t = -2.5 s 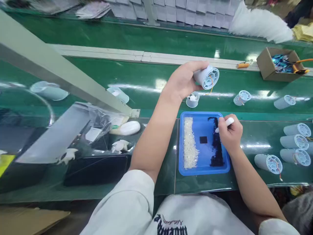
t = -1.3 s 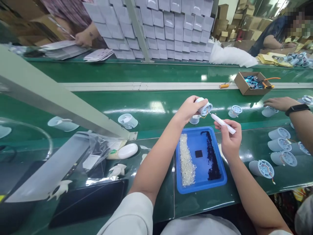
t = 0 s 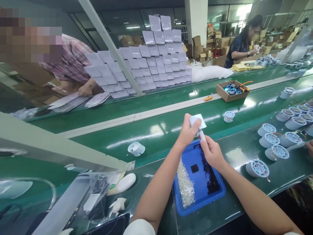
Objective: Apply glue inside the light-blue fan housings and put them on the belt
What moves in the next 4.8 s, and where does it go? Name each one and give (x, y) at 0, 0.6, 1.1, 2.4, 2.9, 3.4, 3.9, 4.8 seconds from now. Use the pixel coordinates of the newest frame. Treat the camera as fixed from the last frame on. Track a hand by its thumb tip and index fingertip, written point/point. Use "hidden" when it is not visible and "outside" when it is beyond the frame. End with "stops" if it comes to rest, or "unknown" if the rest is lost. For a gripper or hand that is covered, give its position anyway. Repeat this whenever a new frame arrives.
white pen-shaped applicator: (202, 136) (209, 130) (206, 144) (203, 142) (201, 144) (193, 155) (204, 136) (207, 134)
light-blue fan housing: hidden (198, 129) (184, 123) (159, 115) (159, 117) (171, 118) (186, 124) (187, 125)
right hand: (198, 141)/(196, 143) (207, 134)/(208, 132) (198, 140)/(205, 144) (197, 139)/(203, 143) (194, 142)/(200, 146) (187, 159)/(192, 159) (202, 138)/(207, 134) (205, 137)/(209, 132)

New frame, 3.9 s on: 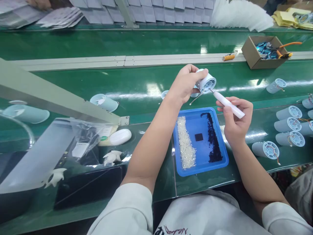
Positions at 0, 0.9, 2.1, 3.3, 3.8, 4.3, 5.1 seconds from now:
white pen-shaped applicator: (228, 104) (232, 103) (224, 103) (203, 120) (219, 108) (216, 109) (220, 112)
light-blue fan housing: (206, 82) (209, 83) (221, 79) (201, 94) stops
light-blue fan housing: (165, 95) (165, 95) (165, 95) (201, 60) (191, 51) (188, 54) (200, 70)
left hand: (207, 70)/(198, 74) (215, 67)/(207, 77) (236, 70)/(215, 72) (204, 59)/(198, 60) (184, 33)/(186, 47) (188, 34)/(185, 48) (202, 63)/(198, 65)
right hand: (225, 107)/(231, 103) (229, 105)/(236, 101) (223, 108)/(213, 106) (196, 120)/(201, 122) (214, 104)/(218, 110) (210, 106)/(214, 110) (217, 114)/(216, 111)

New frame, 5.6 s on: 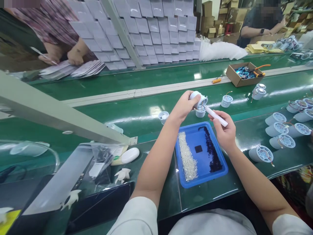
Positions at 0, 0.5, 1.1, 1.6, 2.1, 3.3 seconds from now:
white pen-shaped applicator: (216, 117) (218, 117) (205, 125) (206, 126) (207, 127) (202, 130)
light-blue fan housing: (199, 100) (200, 100) (201, 107) (202, 108) (206, 110) (177, 114)
left hand: (200, 95)/(198, 97) (200, 95)/(197, 97) (196, 90)/(194, 105) (197, 93)/(192, 107) (201, 95)/(195, 107) (182, 122)/(180, 113)
right hand: (214, 118)/(214, 113) (216, 118)/(215, 113) (202, 126)/(199, 127) (203, 126)/(199, 130) (203, 128)/(198, 128) (198, 128)/(200, 130)

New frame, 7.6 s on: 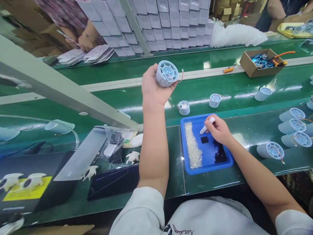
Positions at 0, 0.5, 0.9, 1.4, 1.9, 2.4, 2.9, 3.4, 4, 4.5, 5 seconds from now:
white pen-shaped applicator: (207, 125) (207, 124) (216, 121) (218, 120) (219, 119) (210, 128) (227, 108) (226, 107) (217, 114) (214, 112) (226, 116)
light-blue fan housing: (166, 74) (164, 71) (170, 71) (173, 74) (175, 77) (187, 80) (207, 87) (212, 89) (222, 90) (206, 90) (202, 103)
light-blue fan housing: (184, 107) (184, 107) (184, 107) (184, 107) (184, 107) (184, 107) (184, 107) (184, 107) (184, 107) (184, 107) (231, 97)
left hand: (160, 60)/(161, 68) (158, 57)/(158, 61) (166, 51)/(170, 60) (171, 57)/(174, 66) (177, 59)/(177, 68) (189, 63)/(187, 75) (207, 81)/(201, 86) (213, 84)/(204, 88) (209, 76)/(203, 94) (205, 98)/(194, 88) (222, 109)/(223, 108)
right hand: (202, 121)/(206, 125) (203, 120)/(207, 124) (212, 115)/(214, 121) (214, 113)/(218, 120) (215, 112)/(218, 119) (203, 126)/(208, 130) (230, 109)/(228, 105) (228, 108)/(226, 105) (218, 117)/(208, 120) (216, 112)/(212, 112) (226, 111)/(225, 114)

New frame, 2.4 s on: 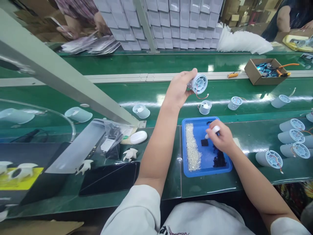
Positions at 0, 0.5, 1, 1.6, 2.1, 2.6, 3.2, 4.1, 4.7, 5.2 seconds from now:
white pen-shaped applicator: (212, 132) (231, 113) (230, 113) (221, 119) (217, 116) (230, 121) (210, 124) (206, 128) (209, 127) (221, 122)
light-blue fan housing: (198, 84) (216, 92) (221, 94) (234, 97) (213, 94) (208, 106) stops
light-blue fan housing: (205, 107) (205, 107) (205, 107) (205, 107) (205, 107) (226, 105) (192, 85) (173, 82) (175, 82) (181, 83)
left hand: (198, 66)/(194, 77) (213, 85)/(207, 90) (219, 89)/(210, 92) (217, 81)/(209, 97) (210, 101)/(199, 90) (225, 114)/(226, 112) (192, 84)/(185, 83) (176, 76)/(165, 80) (179, 75)/(167, 80) (182, 78)/(172, 80)
right hand: (205, 129)/(210, 133) (235, 115)/(233, 111) (232, 114)/(230, 110) (222, 121)/(210, 124) (219, 116)/(215, 116) (230, 116)/(228, 120) (212, 119)/(208, 122) (205, 124)/(205, 128) (208, 123)/(208, 127) (219, 116)/(221, 123)

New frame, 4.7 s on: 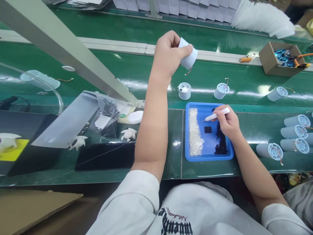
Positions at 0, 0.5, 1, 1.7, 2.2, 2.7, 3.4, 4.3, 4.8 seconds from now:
white pen-shaped applicator: (217, 115) (230, 110) (228, 110) (224, 113) (222, 114) (227, 113) (238, 102) (243, 103) (243, 103)
light-blue fan housing: (187, 54) (193, 56) (194, 58) (198, 64) (201, 64) (212, 77) (220, 82) stops
left hand: (192, 46)/(177, 50) (195, 52)/(183, 51) (196, 52)/(185, 51) (198, 47)/(193, 53) (200, 43)/(196, 53) (218, 63)/(210, 69) (230, 72)/(220, 75) stops
right hand: (217, 110)/(215, 115) (230, 103)/(229, 112) (226, 104)/(225, 112) (219, 107)/(221, 114) (215, 110)/(220, 117) (226, 111)/(224, 113) (240, 103)/(238, 101) (245, 104)/(242, 101) (245, 104)/(243, 102)

